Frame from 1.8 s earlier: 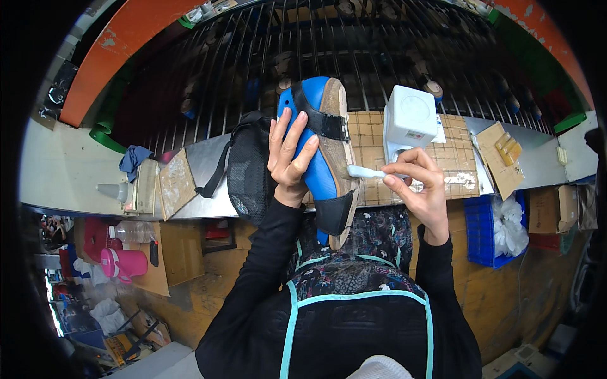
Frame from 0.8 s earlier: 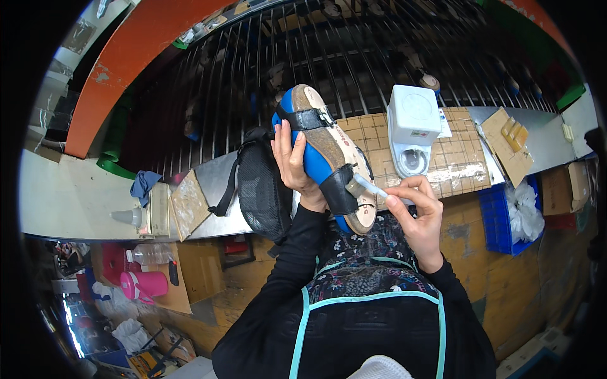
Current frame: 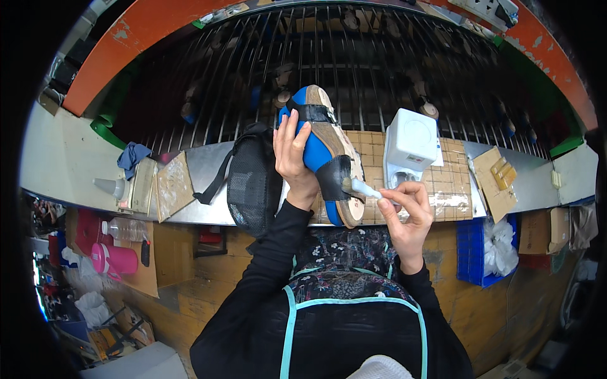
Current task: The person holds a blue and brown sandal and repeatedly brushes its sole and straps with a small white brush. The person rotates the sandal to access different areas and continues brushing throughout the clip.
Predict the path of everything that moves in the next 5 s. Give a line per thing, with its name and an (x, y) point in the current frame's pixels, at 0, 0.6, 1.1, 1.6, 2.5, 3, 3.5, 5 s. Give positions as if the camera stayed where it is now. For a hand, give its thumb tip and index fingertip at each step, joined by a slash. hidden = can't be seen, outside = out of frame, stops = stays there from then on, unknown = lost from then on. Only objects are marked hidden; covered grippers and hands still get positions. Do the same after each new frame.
blue and brown sandal with black straps: (326, 156) (338, 150) (340, 150) (353, 165) (349, 194) (355, 203) (356, 208) (311, 192)
small white brush: (367, 190) (380, 191) (381, 188) (381, 177) (368, 186) (366, 172) (372, 188) (416, 196)
left hand: (329, 141)/(309, 121) (330, 138)/(322, 116) (331, 143)/(323, 119) (352, 161)/(342, 140) (351, 250)/(366, 213) (354, 255)/(367, 219) (352, 259)/(366, 226) (273, 174)/(324, 173)
right hand: (378, 201)/(381, 191) (392, 203)/(393, 194) (389, 198)/(392, 187) (388, 186)/(391, 173) (378, 191)/(379, 179) (381, 180)/(381, 169) (382, 192)/(382, 181) (426, 198)/(426, 199)

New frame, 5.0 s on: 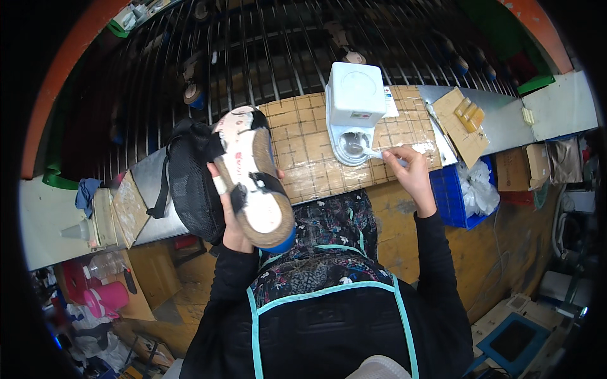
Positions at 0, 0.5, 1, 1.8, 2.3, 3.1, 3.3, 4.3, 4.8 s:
blue and brown sandal with black straps: (252, 178) (288, 173) (275, 183) (274, 180) (269, 186) (256, 169) (254, 166) (264, 166) (250, 176)
small white brush: (374, 153) (319, 161) (283, 144) (297, 151) (287, 164) (295, 186) (299, 190) (313, 199) (316, 199)
left hand: (207, 171)/(263, 153) (253, 159)/(294, 150) (258, 186)/(279, 175) (237, 162)/(276, 154) (242, 175)/(269, 166) (226, 158)/(254, 147) (226, 153)/(254, 144) (240, 152)/(265, 144) (233, 167)/(244, 150)
right hand: (385, 154)/(385, 155) (340, 169)/(342, 155) (307, 156)/(307, 142) (315, 159)/(312, 149) (307, 175)/(307, 162) (313, 190)/(312, 178) (318, 191)/(316, 179) (325, 185)/(321, 174) (333, 202)/(330, 192)

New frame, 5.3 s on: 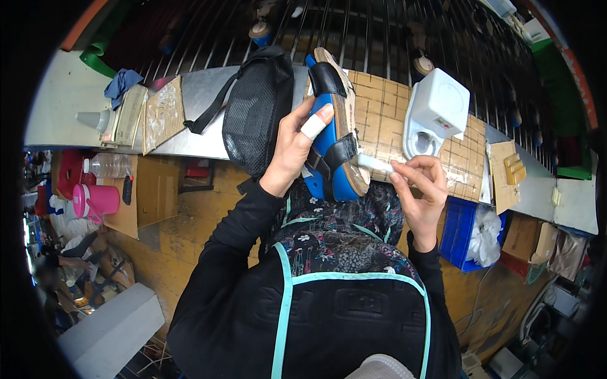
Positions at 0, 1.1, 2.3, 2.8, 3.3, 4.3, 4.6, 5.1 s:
blue and brown sandal with black straps: (334, 126) (323, 215) (403, 136) (379, 74) (330, 23) (340, 22) stops
blue and brown sandal with black straps: (423, 63) (423, 63) (423, 63) (423, 63) (423, 63) (415, 42) (389, 61) (321, 71)
small white brush: (376, 165) (363, 182) (391, 127) (436, 137) (463, 142) (435, 60) (421, 33) (442, 163)
left hand: (329, 110)/(333, 100) (348, 154)/(375, 168) (323, 103)/(349, 100) (307, 60)/(349, 69) (306, 40)/(318, 38) (360, 49)/(375, 57) (363, 60)/(390, 56) (272, 142)/(275, 22)
right hand: (390, 177)/(395, 164) (377, 180)/(375, 165) (411, 146)/(415, 132) (440, 152)/(445, 144) (461, 158)/(463, 152) (408, 46)/(416, 52) (409, 69)/(428, 65) (451, 177)/(453, 178)

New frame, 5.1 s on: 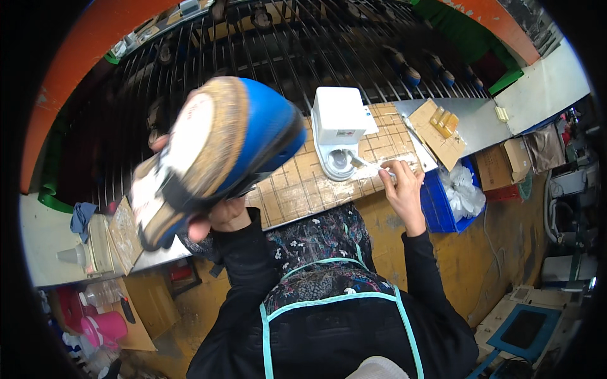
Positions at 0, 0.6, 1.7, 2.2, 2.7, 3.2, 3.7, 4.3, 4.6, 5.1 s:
blue and brown sandal with black straps: (216, 156) (178, 212) (290, 191) (287, 196) (291, 196) (295, 197) (291, 192) (290, 196) (285, 194) (268, 187)
small white brush: (368, 164) (354, 162) (312, 163) (314, 147) (322, 153) (326, 172) (328, 145) (322, 170) (322, 170) (319, 202)
left hand: (198, 236)/(163, 139) (227, 283)/(147, 227) (289, 187)/(281, 181) (286, 194)/(282, 190) (289, 195)/(288, 191) (292, 192)/(291, 185) (290, 186)/(286, 180) (286, 190)/(284, 184) (283, 187)/(271, 182) (270, 182)/(255, 180)
right hand: (382, 171)/(385, 170) (368, 164)/(371, 164) (331, 176)/(334, 164) (334, 158)/(338, 144) (343, 162)/(347, 149) (348, 176)/(350, 162) (351, 158)/(356, 143) (351, 169)/(351, 156) (344, 170)/(344, 159) (334, 208)/(333, 198)

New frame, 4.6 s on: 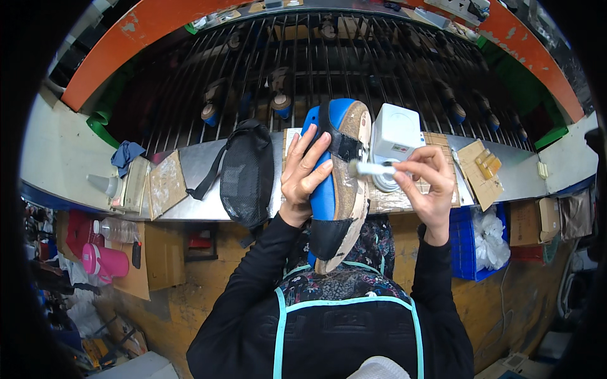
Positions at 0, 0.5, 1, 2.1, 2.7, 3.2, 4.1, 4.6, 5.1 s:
blue and brown sandal with black straps: (338, 183) (324, 174) (324, 179) (323, 178) (320, 172) (322, 164) (327, 153) (332, 146) (323, 144)
small white brush: (376, 170) (365, 200) (357, 172) (358, 181) (357, 198) (360, 197) (364, 180) (373, 184) (370, 170)
left hand: (339, 174)/(333, 164) (328, 168)/(318, 161) (326, 173)/(327, 167) (320, 168)/(324, 163) (321, 162)/(315, 153) (325, 152)/(312, 138) (330, 143)/(321, 122) (323, 139)/(320, 114) (316, 140)/(315, 115)
right hand: (394, 175)/(397, 165) (377, 208)/(378, 199) (375, 188)/(379, 177) (375, 187)/(377, 177) (371, 205)/(374, 195) (369, 207)/(370, 199) (375, 188)/(378, 178) (383, 192)/(385, 184) (383, 182)/(387, 172)

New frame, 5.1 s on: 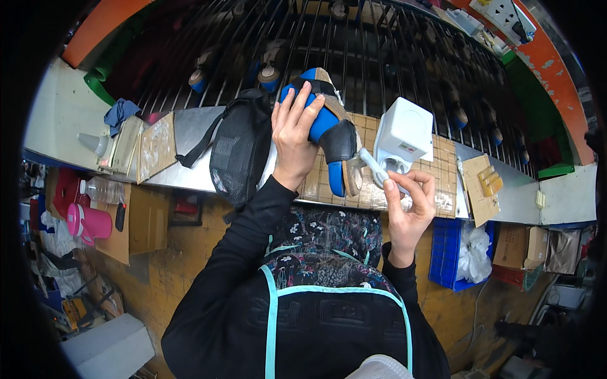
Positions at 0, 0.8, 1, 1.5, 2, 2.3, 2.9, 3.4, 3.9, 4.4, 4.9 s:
blue and brown sandal with black straps: (328, 128) (347, 147) (350, 149) (351, 164) (352, 181) (348, 189) (291, 175) (304, 164) (344, 174) (332, 176) (333, 170)
small white brush: (374, 166) (378, 160) (378, 156) (374, 161) (375, 166) (371, 156) (402, 178) (403, 187) (372, 172) (356, 146) (359, 153)
left hand: (321, 123)/(325, 96) (343, 144)/(340, 118) (344, 164)/(346, 130) (341, 212)/(358, 177) (336, 232)/(360, 204) (331, 237)/(356, 212) (233, 151)/(322, 137) (268, 137)/(319, 150) (329, 148)/(351, 156) (327, 170)/(336, 165) (324, 156)/(338, 161)
right hand: (385, 181)/(391, 172) (384, 170)/(390, 160) (384, 166)/(389, 154) (379, 168)/(383, 156) (382, 171)/(385, 159) (382, 162)/(385, 153) (412, 189)/(415, 187) (412, 192)/(412, 195) (383, 185)/(390, 174) (370, 162)/(375, 153) (373, 164)/(377, 154)

